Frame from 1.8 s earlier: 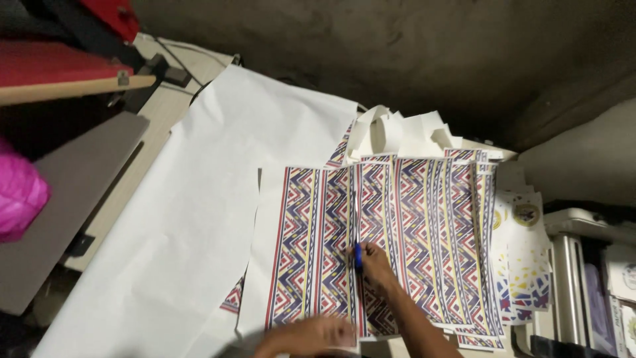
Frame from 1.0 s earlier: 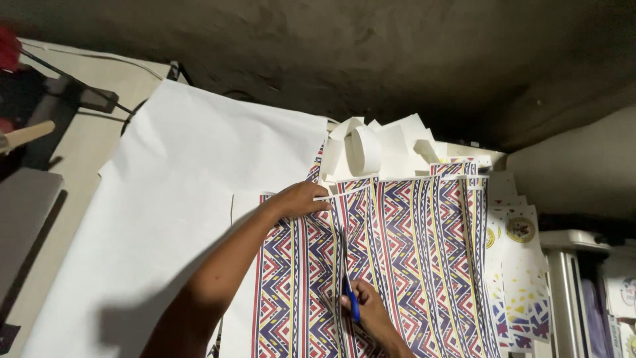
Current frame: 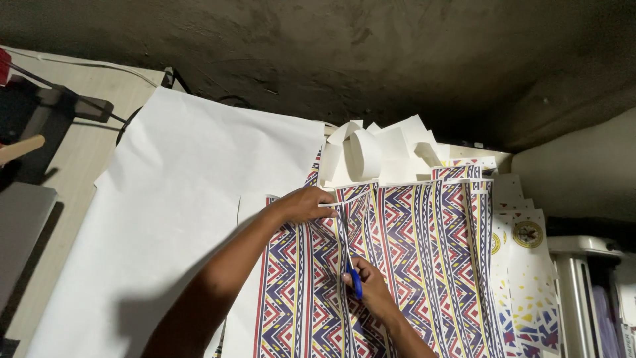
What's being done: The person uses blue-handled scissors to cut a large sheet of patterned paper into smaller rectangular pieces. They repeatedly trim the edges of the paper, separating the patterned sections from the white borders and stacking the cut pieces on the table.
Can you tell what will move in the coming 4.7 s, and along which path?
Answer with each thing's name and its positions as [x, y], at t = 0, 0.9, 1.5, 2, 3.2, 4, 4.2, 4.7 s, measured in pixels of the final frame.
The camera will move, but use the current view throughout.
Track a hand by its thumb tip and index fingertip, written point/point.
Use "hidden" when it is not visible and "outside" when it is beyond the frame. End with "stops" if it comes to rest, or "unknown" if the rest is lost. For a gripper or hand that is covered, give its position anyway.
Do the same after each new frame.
blue-handled scissors: [353, 272] [420, 202] outside outside outside outside outside outside
small patterned paper sheet: [310, 280] [348, 259] [349, 251] [346, 244] [348, 269] [342, 284] [342, 285] [339, 288]
left hand: [337, 216]/[329, 215] [314, 350]/[316, 346] [333, 340]/[338, 338] [338, 327]/[334, 321] [340, 349]/[337, 342] outside outside outside
right hand: [340, 274]/[346, 276] [409, 216]/[409, 216] outside outside outside outside outside outside

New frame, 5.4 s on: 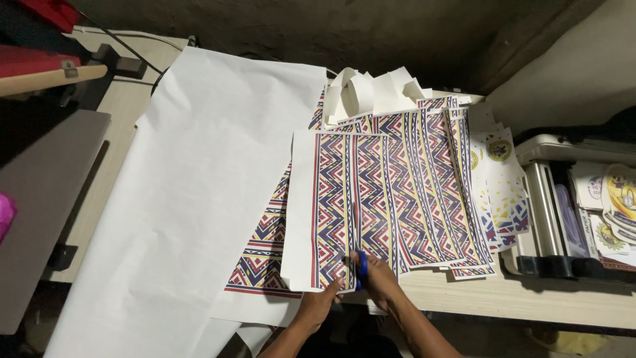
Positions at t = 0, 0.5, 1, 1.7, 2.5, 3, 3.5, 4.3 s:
blue-handled scissors: [361, 251] [358, 241] [354, 227] [360, 199] [363, 180] [360, 182] [364, 188] [366, 178]
small patterned paper sheet: [338, 211] [338, 212] [335, 214] [339, 221] [340, 205] [341, 193] [340, 178] [338, 180]
left hand: [341, 279]/[338, 276] [339, 280]/[336, 280] [338, 283]/[333, 281] [338, 292]/[332, 288] unknown
right hand: [352, 252]/[352, 263] [349, 242]/[350, 253] [346, 230]/[345, 239] [350, 202]/[346, 213] [351, 184]/[352, 193] [353, 187]/[354, 187] [355, 190]/[358, 191] [355, 179]/[359, 180]

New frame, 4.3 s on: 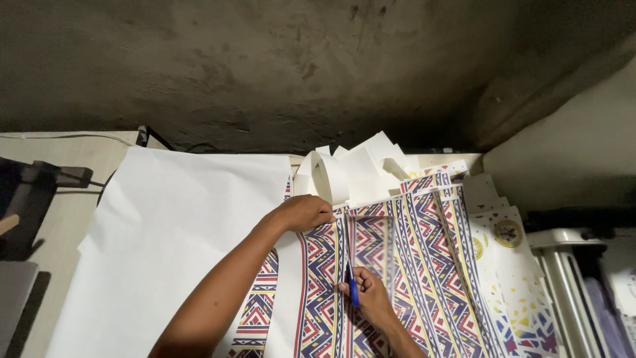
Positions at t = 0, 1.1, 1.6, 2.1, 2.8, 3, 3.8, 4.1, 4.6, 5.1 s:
blue-handled scissors: [352, 279] [371, 345] outside outside outside outside outside outside outside outside
small patterned paper sheet: [318, 290] [306, 279] [314, 274] [319, 288] [321, 303] [313, 303] [315, 307] [321, 311] [320, 317] [318, 324]
left hand: [334, 219]/[326, 226] outside/[264, 352] outside/[302, 356] outside outside outside outside/[293, 331] outside/[301, 336] outside/[301, 342] outside/[298, 345]
right hand: [339, 285]/[345, 281] [365, 356]/outside outside outside outside outside outside outside outside outside

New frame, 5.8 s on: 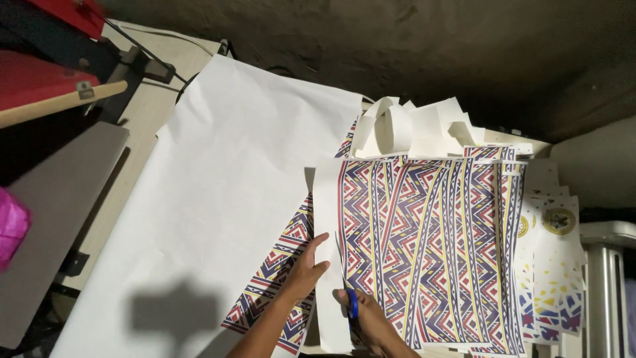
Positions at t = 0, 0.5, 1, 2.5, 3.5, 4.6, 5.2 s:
blue-handled scissors: [349, 289] [350, 276] [350, 288] [351, 263] [352, 239] [503, 115] [470, 217]
small patterned paper sheet: [352, 249] [355, 253] [357, 252] [364, 256] [369, 249] [361, 230] [361, 230]
white paper border strip: hidden [331, 253] [331, 253] [334, 258] [336, 254] [421, 140] [390, 128]
left hand: [330, 263]/[328, 235] [333, 267]/[331, 238] [334, 234]/[333, 211] [340, 219]/[340, 197] [341, 220]/[343, 195] [357, 162]/[357, 150] [344, 189]/[337, 176]
right hand: [338, 290]/[342, 304] [340, 277]/[340, 288] [339, 289]/[342, 297] [340, 264]/[347, 273] [341, 237]/[344, 246] [475, 119]/[483, 122] [460, 215]/[462, 227]

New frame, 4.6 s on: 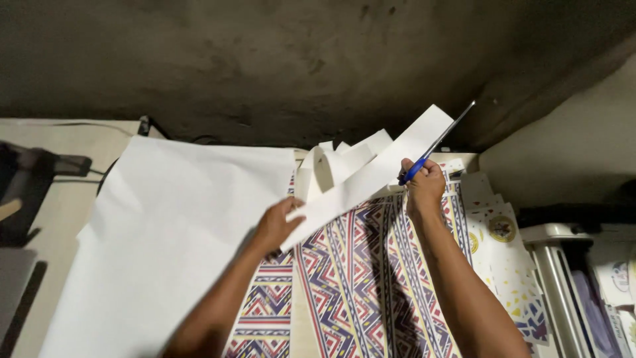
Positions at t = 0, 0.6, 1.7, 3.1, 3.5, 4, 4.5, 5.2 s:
blue-handled scissors: [429, 152] [426, 252] outside outside outside [265, 311] [581, 230] [466, 320]
white paper border strip: [366, 181] [334, 160] stops
large folded white-backed patterned sheet: [169, 249] [169, 249] [169, 249] [165, 191] [188, 170] [185, 151] [246, 150] [230, 286]
left hand: [305, 220]/[304, 206] [298, 250]/[288, 237] outside outside outside outside [291, 157]/[293, 144] [398, 281]/[387, 273]
right hand: [406, 160]/[415, 160] [416, 252]/[422, 262] outside outside outside/[6, 256] [170, 350]/[231, 300] [528, 211]/[516, 197] [442, 321]/[446, 324]

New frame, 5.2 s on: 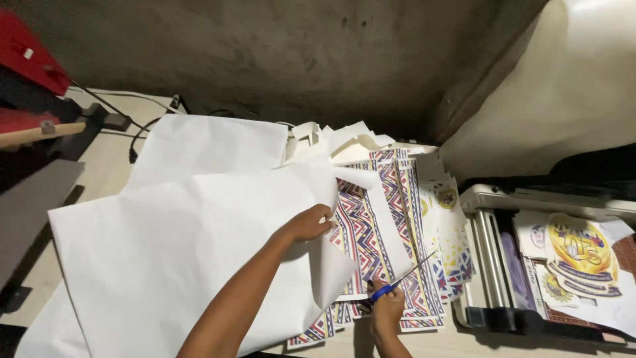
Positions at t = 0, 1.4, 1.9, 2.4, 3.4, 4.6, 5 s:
blue-handled scissors: [399, 279] hidden hidden hidden [408, 304] [360, 190] [384, 150]
large folded white-backed patterned sheet: [214, 259] [254, 245] [236, 244] [221, 264] [215, 252] [221, 237] [227, 223]
left hand: [333, 225]/[328, 222] [137, 357]/outside [68, 326]/[70, 327] [98, 329]/[109, 318] [318, 292]/[304, 261] [314, 201]/[314, 179] [331, 167]/[326, 176]

